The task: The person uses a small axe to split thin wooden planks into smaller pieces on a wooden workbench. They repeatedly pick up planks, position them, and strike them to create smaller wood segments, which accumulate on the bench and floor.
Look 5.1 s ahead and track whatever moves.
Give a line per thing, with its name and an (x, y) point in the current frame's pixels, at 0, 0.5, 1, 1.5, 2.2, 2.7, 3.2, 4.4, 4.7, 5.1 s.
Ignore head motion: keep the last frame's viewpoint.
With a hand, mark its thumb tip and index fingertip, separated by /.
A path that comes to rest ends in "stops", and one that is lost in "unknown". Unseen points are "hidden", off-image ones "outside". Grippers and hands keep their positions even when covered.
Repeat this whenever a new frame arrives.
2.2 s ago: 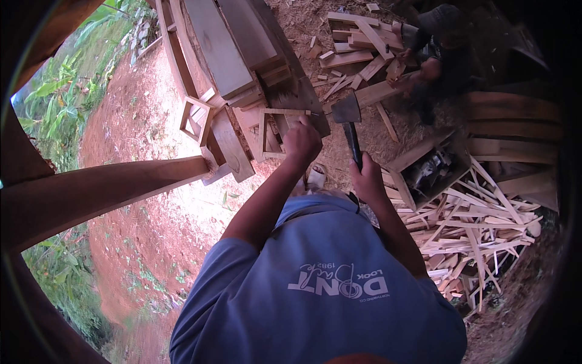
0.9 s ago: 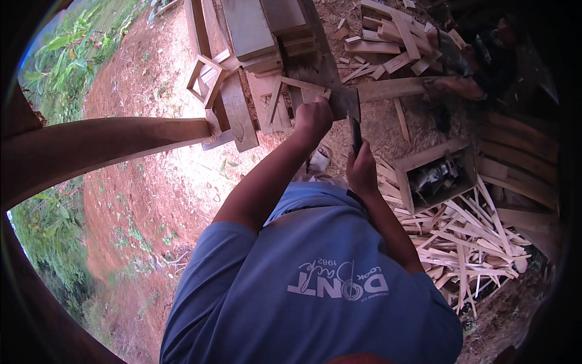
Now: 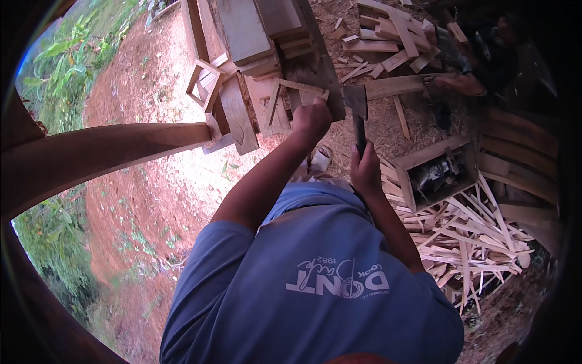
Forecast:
small axe with black handle: (358, 121) (385, 127) (382, 120) (379, 107) (361, 84) (355, 79) (345, 88) (358, 87) (354, 79) (355, 76)
small square wooden frame: (296, 106) (296, 110) (301, 90) (305, 89) (306, 88) (307, 90) (306, 90) (304, 90) stops
left hand: (323, 113)/(316, 111) (305, 120)/(299, 112) (316, 89)/(307, 79) (319, 89)/(313, 71) (322, 88)/(318, 81) (326, 88)/(322, 77) (324, 89)/(320, 81) (326, 89)/(322, 85) stops
right hand: (354, 148)/(360, 140) (375, 158)/(377, 155) (372, 154)/(373, 156) (369, 147)/(374, 149) (367, 133)/(376, 134) (362, 126)/(371, 129) (357, 133)/(369, 131) (359, 135)/(374, 124) (361, 134)/(375, 130) (367, 129)/(379, 125)

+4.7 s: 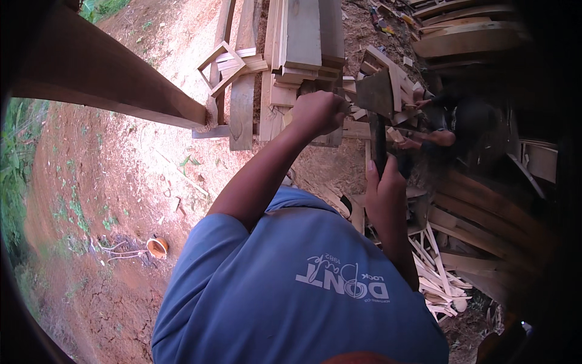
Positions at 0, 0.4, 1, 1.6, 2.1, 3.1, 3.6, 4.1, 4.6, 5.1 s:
small axe with black handle: (377, 119) (378, 117) (387, 105) (367, 118) (399, 148) (357, 161) (341, 144) (336, 136) (336, 139) (349, 141)
small square wooden frame: (316, 112) (315, 112) (316, 111) (316, 111) (319, 109) (292, 122) stops
left hand: (341, 116)/(337, 113) (343, 117)/(339, 115) (340, 117)/(340, 111) (341, 116)/(342, 113) (333, 114)/(332, 108) (318, 127)/(310, 127) (314, 134)/(310, 131) (313, 132)/(311, 128) stops
right hand: (369, 163)/(378, 164) (374, 161)/(381, 161) (381, 150)/(389, 157) (374, 156)/(382, 158) (387, 188)/(388, 193) (348, 188)/(350, 191) (333, 168)/(339, 165) (330, 164)/(337, 161) (328, 162)/(335, 159) (338, 165)/(342, 163)

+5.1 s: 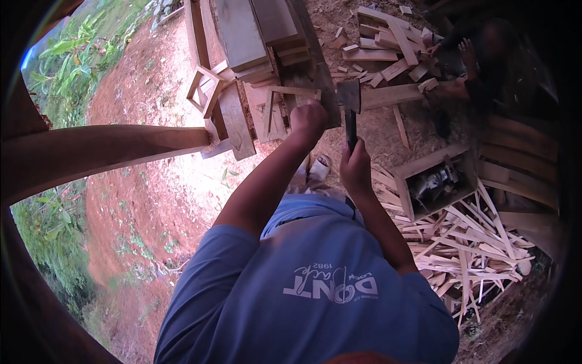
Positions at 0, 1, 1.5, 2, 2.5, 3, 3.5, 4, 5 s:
small axe with black handle: (350, 116) (347, 123) (340, 121) (338, 125) (372, 139) (359, 120) (355, 92) (355, 79) (346, 78)
small square wooden frame: (291, 112) (304, 108) (301, 109) (298, 109) (299, 106) (296, 102) (299, 101) (302, 101) (304, 100)
left hand: (315, 117)/(311, 111) (318, 97)/(314, 97) (320, 98)/(316, 95) (320, 99)/(318, 93) (304, 99)/(298, 88) (290, 104)/(289, 89) (318, 102)/(304, 96) (318, 102)/(305, 98) (318, 103)/(306, 101)
right hand: (345, 145)/(350, 142) (347, 156)/(351, 159) (340, 153)/(346, 156) (338, 157)/(344, 158) (364, 172)/(364, 176) (352, 160)/(354, 165) (354, 141)/(364, 144) (357, 133)/(369, 135) (354, 132)/(367, 131)

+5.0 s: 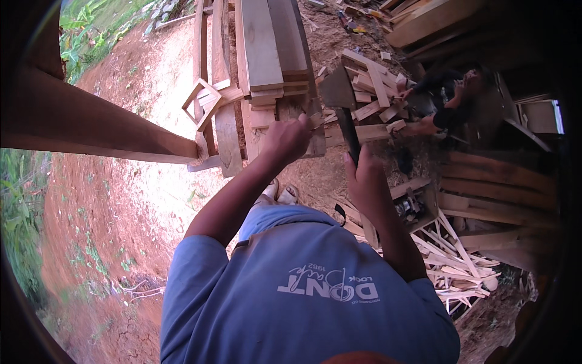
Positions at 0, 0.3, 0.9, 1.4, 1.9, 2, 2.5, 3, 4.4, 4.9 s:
small axe with black handle: (344, 113) (347, 105) (341, 106) (353, 98) (353, 135) (359, 143) (344, 159) (325, 148) (320, 150) (349, 159)
small square wooden frame: (297, 128) (295, 128) (298, 129) (299, 128) (299, 128) (294, 125) (279, 144) (279, 146) (279, 140) (281, 141)
left hand: (309, 132)/(299, 129) (306, 130)/(299, 129) (307, 130)/(300, 129) (307, 129)/(300, 128) (307, 129)/(300, 127) (306, 130)/(300, 128) (306, 146)/(299, 146) (304, 148)/(298, 144) (305, 144)/(299, 141) (300, 151)/(292, 144)
right hand: (346, 158)/(356, 158) (354, 154)/(364, 156) (351, 153)/(362, 152) (356, 152)/(366, 154) (351, 178)/(357, 180) (354, 186)/(359, 190) (336, 189)/(341, 190) (320, 172)/(326, 170) (317, 172)/(322, 171) (339, 188)/(342, 186)

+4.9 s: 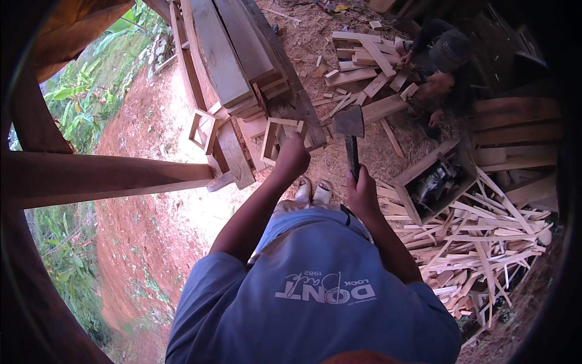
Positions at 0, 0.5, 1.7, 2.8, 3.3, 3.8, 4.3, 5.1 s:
small axe with black handle: (351, 141) (354, 129) (329, 108) (319, 88) (328, 87) (358, 140) (337, 136) (332, 129)
small square wooden frame: (283, 142) (284, 128) (298, 128) (294, 131) (295, 131) (299, 140) (285, 142) (287, 141)
left hand: (304, 146)/(295, 141) (301, 126)/(291, 119) (306, 121)/(297, 125) (299, 123)/(298, 125) (301, 124)/(299, 125) (316, 134)/(312, 137) (309, 139)/(303, 140) (308, 142)/(303, 138)
right hand: (348, 173)/(352, 171) (350, 169)/(354, 171) (345, 149)/(358, 149) (337, 137)/(350, 137) (347, 137)/(358, 136) (358, 173)/(362, 181) (339, 165)/(346, 167) (333, 156)/(340, 153)

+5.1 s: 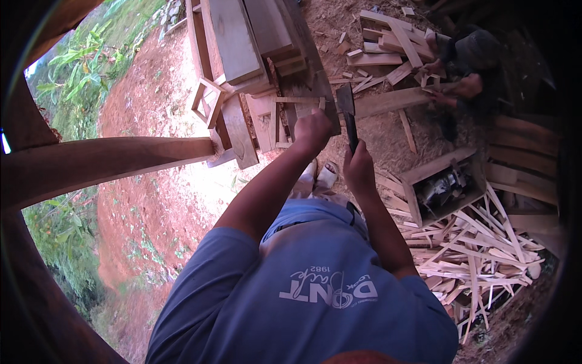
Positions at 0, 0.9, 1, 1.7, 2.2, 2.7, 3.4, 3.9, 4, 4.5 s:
small axe with black handle: (349, 118) (343, 120) (340, 119) (387, 144) (355, 111) (354, 95) (345, 103) (350, 101) (356, 90) (352, 74)
small square wooden frame: (297, 122) (297, 123) (297, 120) (290, 122) (300, 106) (309, 105) (308, 105) (310, 108) stops
left hand: (320, 126)/(316, 122) (320, 127)/(315, 121) (321, 126)/(316, 120) (298, 112)/(286, 105) (319, 106)/(305, 101) (314, 103)/(314, 106) stops
right hand: (346, 147)/(353, 145) (338, 147)/(345, 145) (338, 147)/(344, 146) (372, 177)/(374, 179) (356, 154)/(365, 151) (357, 144)/(369, 142) (361, 144)/(373, 143) (364, 144)/(375, 143) (363, 143)/(376, 140) (360, 139)/(377, 137)

